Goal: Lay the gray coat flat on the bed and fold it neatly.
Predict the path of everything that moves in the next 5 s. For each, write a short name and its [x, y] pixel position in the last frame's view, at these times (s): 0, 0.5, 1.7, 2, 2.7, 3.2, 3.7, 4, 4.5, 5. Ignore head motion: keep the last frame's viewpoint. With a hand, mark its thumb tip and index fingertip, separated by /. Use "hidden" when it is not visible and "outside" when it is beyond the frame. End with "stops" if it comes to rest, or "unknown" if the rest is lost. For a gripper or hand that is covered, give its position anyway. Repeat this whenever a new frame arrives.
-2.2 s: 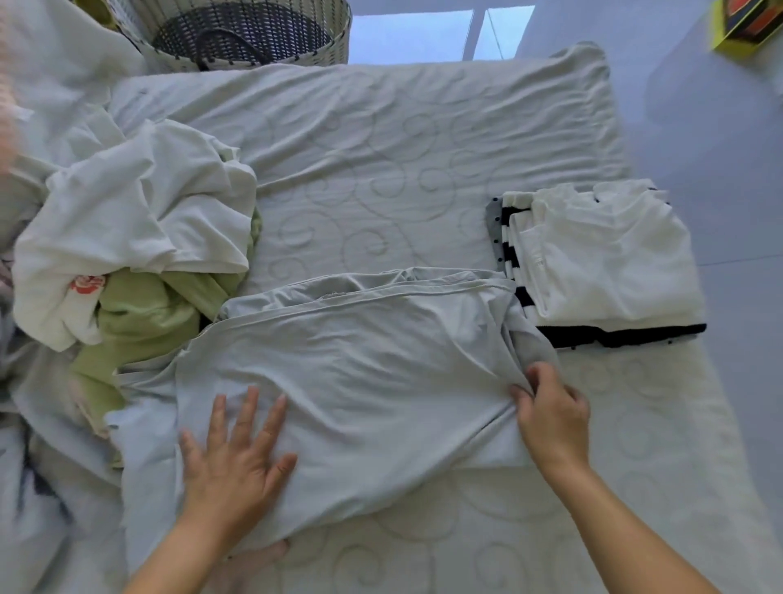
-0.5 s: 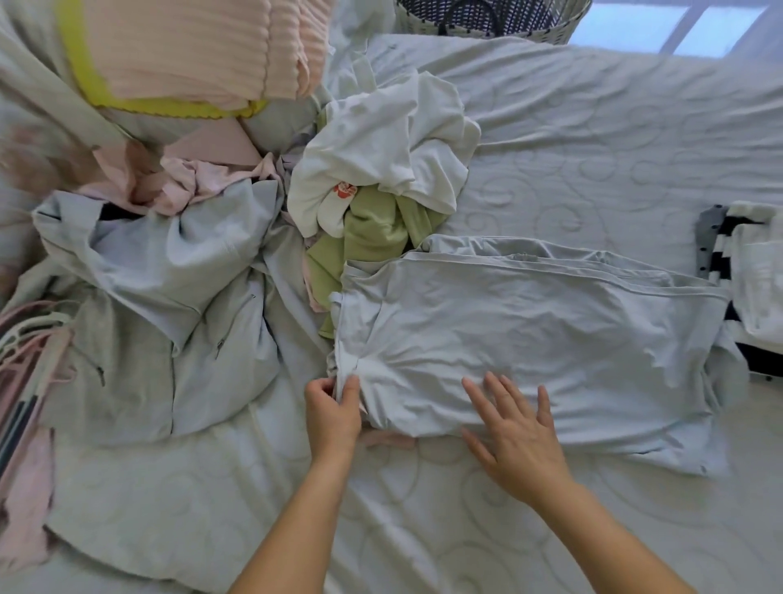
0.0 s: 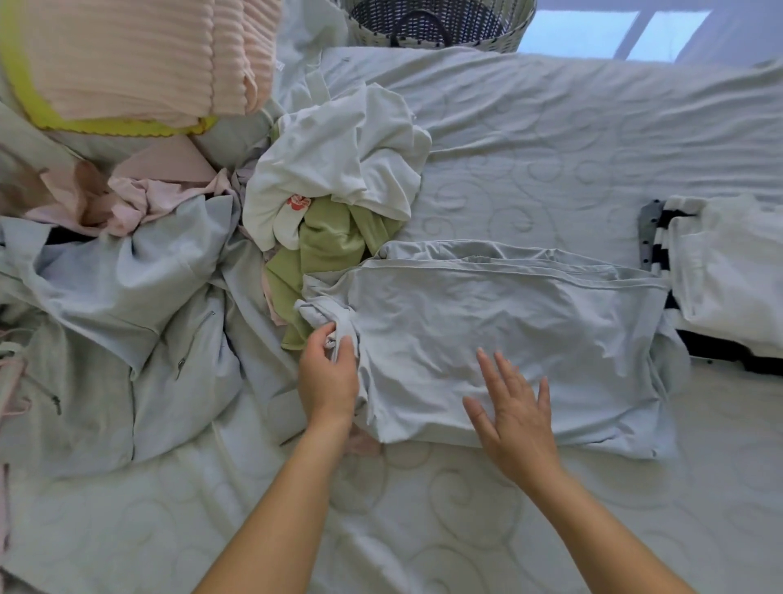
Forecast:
gray coat: [502, 343] [555, 339] [576, 338] [581, 341] [568, 486] [561, 490] [575, 494] [585, 504] [572, 499] [555, 496]
left hand: [344, 333]/[333, 320] [630, 343]/[624, 315] [519, 380]/[487, 324] [509, 387]/[487, 329] [501, 526]/[468, 446] [548, 537]/[541, 440] [562, 503]/[548, 432] [566, 505]/[556, 429] [528, 560]/[538, 472] [479, 448]/[432, 388]
right hand: [469, 396]/[481, 349] [672, 335]/[686, 299] [635, 356]/[663, 314] [608, 393]/[666, 353] [639, 542]/[644, 503] [644, 410]/[647, 413] outside/[597, 586] [623, 587]/[615, 582] outside/[608, 568] [631, 484]/[691, 479]

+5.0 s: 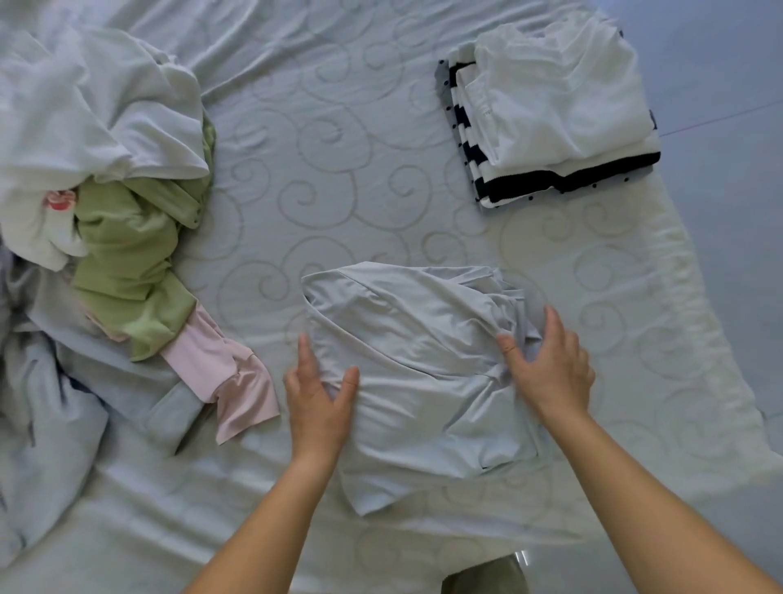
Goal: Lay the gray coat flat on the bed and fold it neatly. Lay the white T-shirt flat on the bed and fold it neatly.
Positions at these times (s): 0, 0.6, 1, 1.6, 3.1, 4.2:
gray coat: [422, 374] [426, 350] [504, 191] [511, 156] [547, 125] [547, 125]
white Capricorn print T-shirt: [98, 122] [98, 122] [98, 122] [98, 122] [98, 122] [13, 135]
left hand: [358, 365]/[301, 331] [398, 364]/[377, 318] [536, 159]/[510, 74] [512, 94]/[470, 56] [244, 393]/[223, 362] outside
right hand: [502, 332]/[549, 306] [478, 347]/[464, 307] [627, 132]/[621, 77] [629, 71]/[630, 40] [399, 337]/[376, 296] outside

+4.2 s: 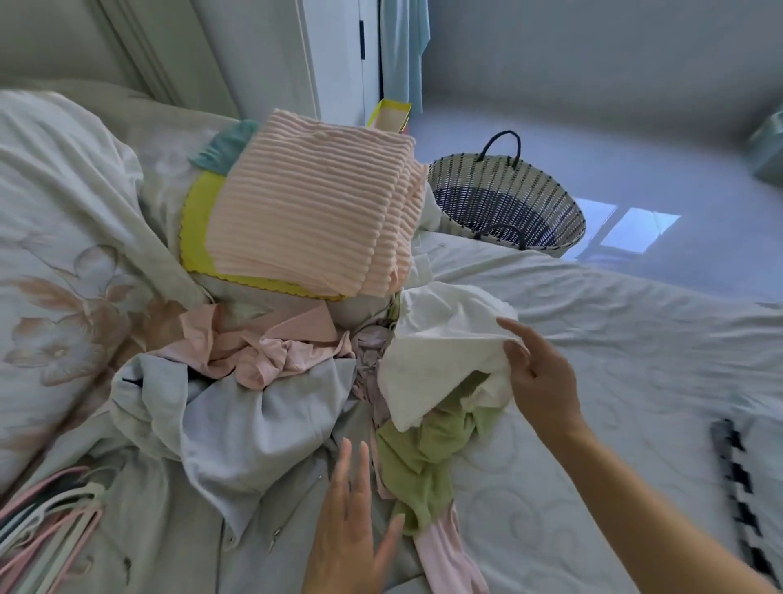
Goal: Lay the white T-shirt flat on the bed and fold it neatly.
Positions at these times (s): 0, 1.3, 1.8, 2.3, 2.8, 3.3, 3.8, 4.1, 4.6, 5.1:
white Capricorn print T-shirt: [443, 343] outside hidden hidden outside outside outside outside outside outside

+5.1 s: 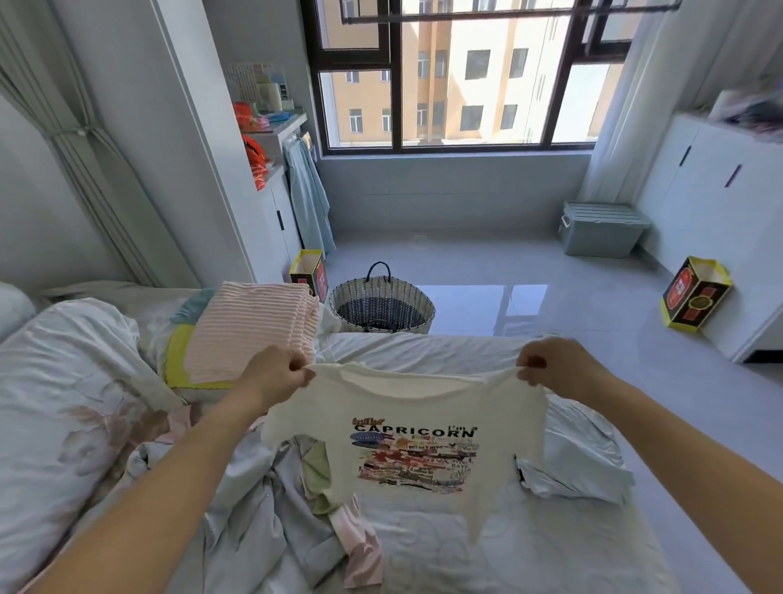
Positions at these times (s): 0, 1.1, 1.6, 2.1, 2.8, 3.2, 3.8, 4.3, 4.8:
white Capricorn print T-shirt: [410, 441] [426, 326] [427, 439] [442, 544] [441, 540] [444, 549] [442, 546] [442, 536] [440, 537]
left hand: [312, 373]/[301, 384] [363, 274]/[348, 277] [359, 485]/[348, 480] outside [360, 537]/[355, 520] [376, 467]/[385, 447] [369, 451]/[386, 455] [360, 458]/[367, 460] [354, 454]/[357, 456]
right hand: [521, 372]/[525, 373] [509, 283]/[510, 275] [522, 482]/[528, 483] outside outside/[390, 591] [365, 589]/[398, 573] [369, 593]/[379, 582] [396, 588]/[403, 566] outside/[421, 585]

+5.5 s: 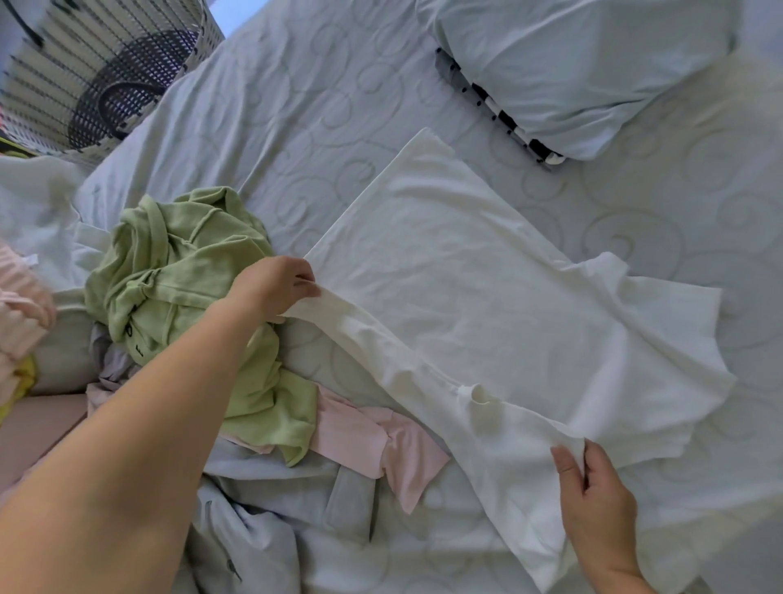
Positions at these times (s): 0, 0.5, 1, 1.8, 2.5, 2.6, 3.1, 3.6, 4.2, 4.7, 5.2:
white Capricorn print T-shirt: [502, 343] [495, 339] [501, 337] [499, 335] [495, 328] [493, 326] [503, 327] [514, 328] [467, 346] [473, 336] [456, 345]
left hand: [316, 286]/[308, 288] [319, 323]/[315, 308] [287, 291]/[297, 283] [317, 283]/[291, 267] [301, 272]/[296, 276] [298, 263]/[289, 264] [451, 212]/[443, 164] [452, 172]/[456, 148] [371, 235]/[382, 216] [483, 384]/[470, 336] [516, 570]/[531, 494]
right hand: [556, 450]/[559, 457] [503, 457]/[495, 427] [501, 425]/[499, 394] [513, 402]/[522, 387] [518, 499]/[497, 501] [513, 497]/[498, 502] [671, 307]/[697, 280] [699, 297]/[704, 278] [607, 406]/[604, 374] [596, 483]/[562, 405] [751, 423]/[629, 405]

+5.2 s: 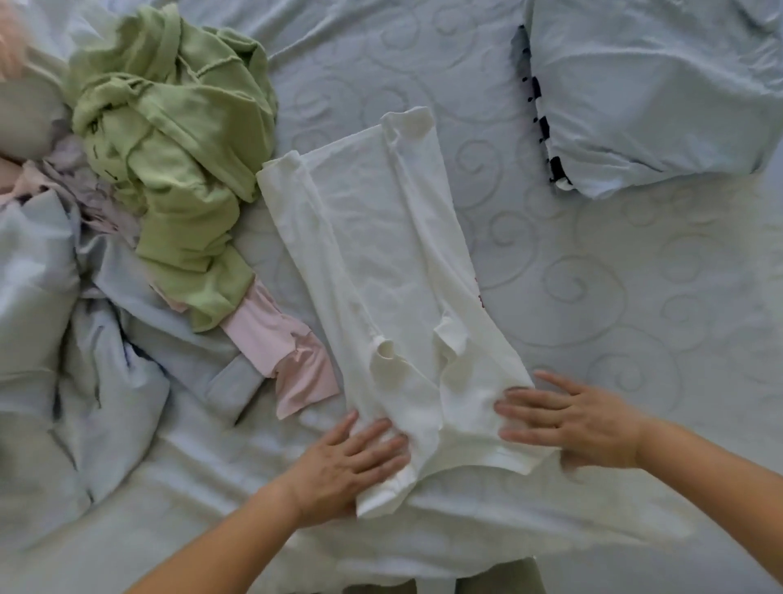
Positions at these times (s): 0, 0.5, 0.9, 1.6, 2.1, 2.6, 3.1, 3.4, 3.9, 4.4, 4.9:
white Capricorn print T-shirt: [398, 306] [403, 320] [433, 435] [420, 368] [422, 359] [418, 357] [415, 357] [417, 356] [415, 356] [608, 122] [664, 68]
left hand: [347, 506]/[393, 455] [367, 520]/[428, 477] outside [355, 319]/[338, 274] [326, 309]/[342, 281] [404, 364]/[395, 327] [365, 402]/[322, 373] [378, 382]/[332, 351] [383, 384]/[348, 332] [570, 174]/[551, 58] [609, 99]/[600, 51]
right hand: [590, 478]/[509, 422] [557, 468]/[527, 458] outside/[553, 539] [460, 275]/[452, 265] [471, 263]/[453, 226] [428, 337]/[429, 302] [483, 360]/[501, 319] [481, 347]/[501, 306] [468, 346]/[452, 303] [700, 115]/[681, 48] [770, 54]/outside

